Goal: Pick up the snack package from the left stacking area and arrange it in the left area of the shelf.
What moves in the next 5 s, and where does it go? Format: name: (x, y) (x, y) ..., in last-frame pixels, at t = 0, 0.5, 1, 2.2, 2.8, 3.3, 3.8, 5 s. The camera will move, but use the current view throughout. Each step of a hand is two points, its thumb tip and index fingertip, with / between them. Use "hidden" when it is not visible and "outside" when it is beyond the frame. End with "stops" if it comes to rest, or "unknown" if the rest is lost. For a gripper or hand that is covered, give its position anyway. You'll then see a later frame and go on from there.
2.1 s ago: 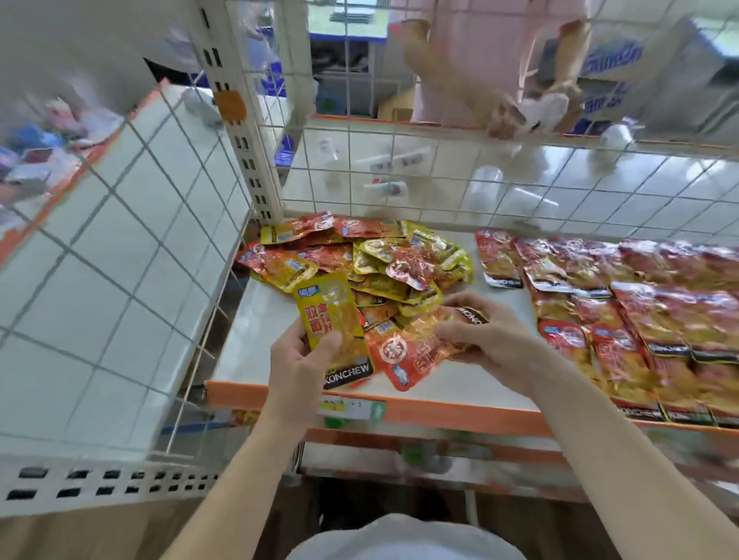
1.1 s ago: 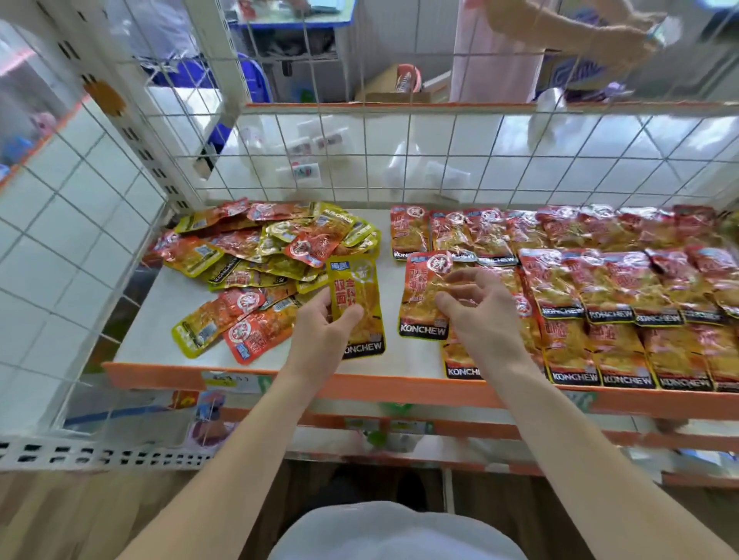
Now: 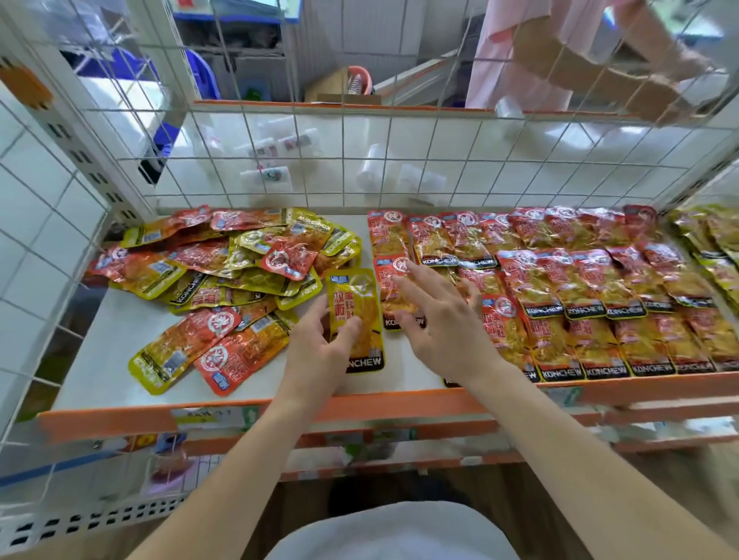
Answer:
yellow snack packet: (354, 320) (489, 327) outside outside outside stops
left hand: (361, 316)/(361, 302) (493, 318)/(484, 297) outside outside outside outside outside outside
right hand: (396, 311)/(390, 277) (569, 333)/(560, 284) outside outside outside outside outside outside

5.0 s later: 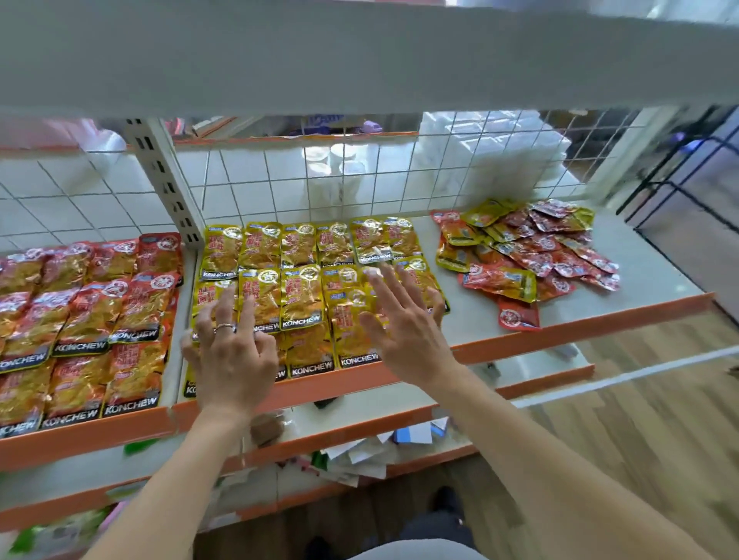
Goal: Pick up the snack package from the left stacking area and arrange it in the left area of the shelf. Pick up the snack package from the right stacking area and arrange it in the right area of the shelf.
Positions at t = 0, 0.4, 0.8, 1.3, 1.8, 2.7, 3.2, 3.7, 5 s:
red snack packet: hidden hidden (603, 246) (592, 253) (615, 246) (509, 274) (501, 275) (496, 267) (248, 385)
yellow snack packet: (490, 212) (490, 212) (490, 212) (490, 212) (490, 212) (487, 215) (486, 223) (530, 245) (345, 357)
left hand: (262, 335)/(251, 305) (427, 327)/(413, 294) (559, 285)/(536, 260) (559, 292)/(530, 268) (574, 271)/(547, 248) (494, 275)/(502, 272) (486, 277)/(491, 276) (492, 266)/(486, 259) (254, 379)/(235, 363)
right hand: (362, 310)/(369, 269) (550, 277)/(559, 249) (602, 268)/(601, 241) (595, 277)/(596, 258) (630, 253)/(629, 253) (526, 237)/(495, 207) (518, 231)/(502, 223) (551, 238)/(548, 227) (353, 359)/(344, 345)

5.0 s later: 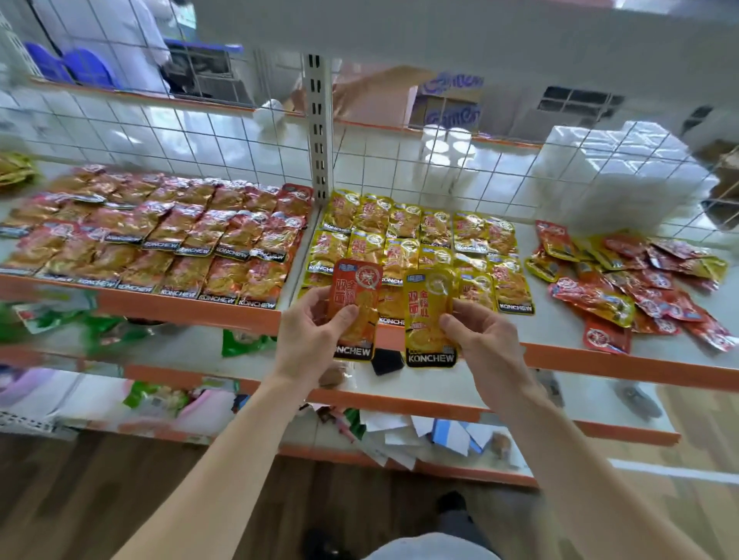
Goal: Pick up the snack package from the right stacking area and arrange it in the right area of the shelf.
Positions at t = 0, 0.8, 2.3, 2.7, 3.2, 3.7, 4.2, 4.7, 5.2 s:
red snack packet: (353, 309) (383, 294) (358, 219) (362, 226) (352, 230) (295, 236) (239, 246) (146, 266) (88, 211)
yellow snack packet: (431, 318) (457, 293) (431, 225) stops
left hand: (358, 306)/(348, 289) (387, 290)/(377, 277) (360, 214)/(354, 206) (364, 222)/(359, 212) (354, 225)/(349, 217) (295, 230)/(293, 221) (242, 238)/(233, 230) (149, 258)/(139, 250) (88, 205)/(83, 198)
right hand: (440, 317)/(436, 302) (468, 299)/(469, 280) (408, 216)/(420, 213) (396, 229)/(397, 217) (391, 226)/(392, 209) (319, 241)/(330, 214) (277, 257)/(288, 228) (198, 266)/(209, 232) (150, 220)/(161, 185)

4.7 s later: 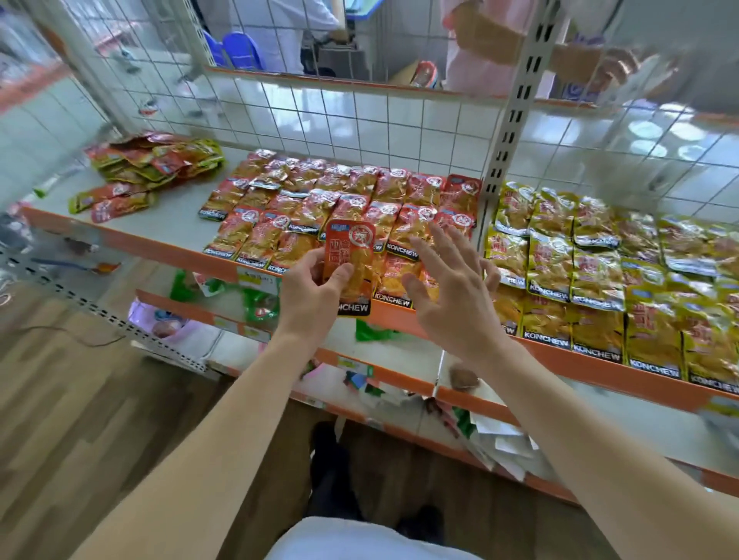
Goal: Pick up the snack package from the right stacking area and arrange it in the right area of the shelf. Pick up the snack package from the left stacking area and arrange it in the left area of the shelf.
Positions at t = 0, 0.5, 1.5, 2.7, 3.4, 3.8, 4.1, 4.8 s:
red snack packet: (348, 267) (286, 204) (287, 174) (336, 179) stops
left hand: (351, 259)/(345, 252) (286, 199)/(283, 191) (277, 169)/(281, 156) (328, 184)/(338, 168) (315, 212)/(326, 193) (292, 203)/(301, 183) (252, 205)/(263, 183) (125, 210)/(120, 185)
right hand: (404, 275)/(409, 236) (342, 216)/(352, 180) (309, 188)/(327, 166) (340, 192)/(352, 173) (333, 217)/(352, 195) (311, 209)/(328, 181) (280, 201)/(299, 169) (138, 198)/(155, 170)

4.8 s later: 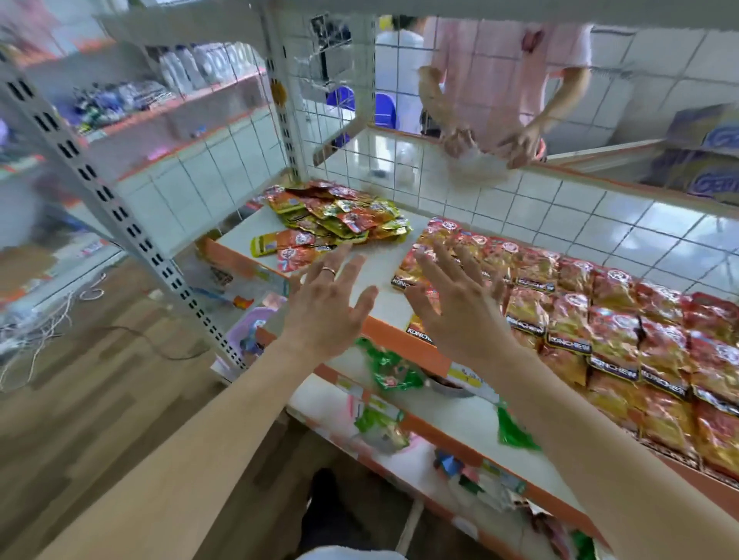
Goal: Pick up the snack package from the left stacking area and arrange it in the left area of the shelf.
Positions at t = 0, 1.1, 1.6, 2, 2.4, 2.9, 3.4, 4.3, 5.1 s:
red snack packet: (283, 241) (290, 245) (257, 234) (250, 236) (243, 240) (271, 232) (342, 269) (461, 316) (408, 302)
yellow snack packet: hidden (291, 214) (299, 219) (301, 218) (306, 219) (313, 226) (391, 272) (534, 344) (472, 331)
left hand: (371, 285)/(358, 254) (282, 242)/(280, 222) (248, 220)/(253, 229) (230, 222)/(253, 231) (227, 225)/(251, 235) (264, 230)/(271, 228) (336, 266)/(345, 263) (458, 313)/(462, 315) (404, 300)/(406, 295)
right hand: (410, 284)/(416, 251) (295, 233)/(296, 217) (309, 227)/(313, 226) (312, 231)/(318, 228) (317, 224)/(312, 225) (335, 219)/(328, 217) (382, 256)/(410, 261) (545, 330)/(524, 326) (477, 331)/(478, 320)

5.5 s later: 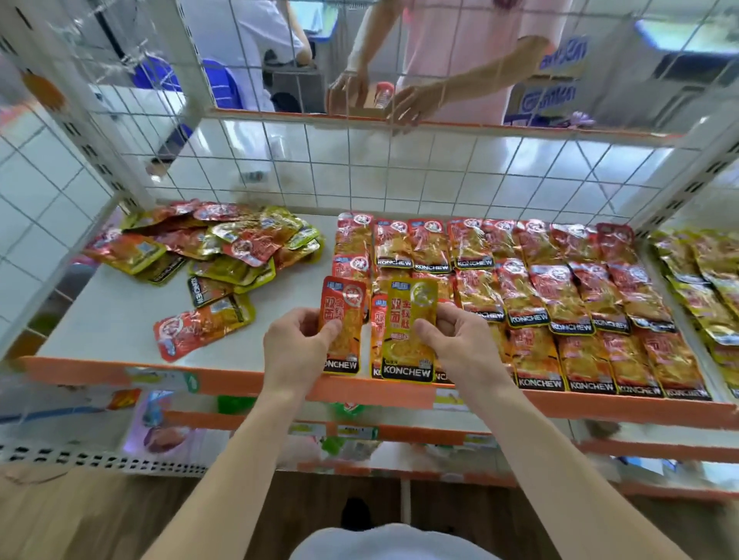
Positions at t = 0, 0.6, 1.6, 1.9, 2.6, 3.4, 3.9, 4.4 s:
red snack packet: (341, 326) (345, 328) (573, 414) (573, 414) hidden hidden hidden hidden
yellow snack packet: (409, 329) (408, 331) outside outside outside outside outside outside
left hand: (340, 317)/(333, 319) (346, 341)/(330, 325) outside outside outside outside outside outside
right hand: (414, 322)/(409, 313) (409, 323)/(408, 315) outside outside outside outside outside outside

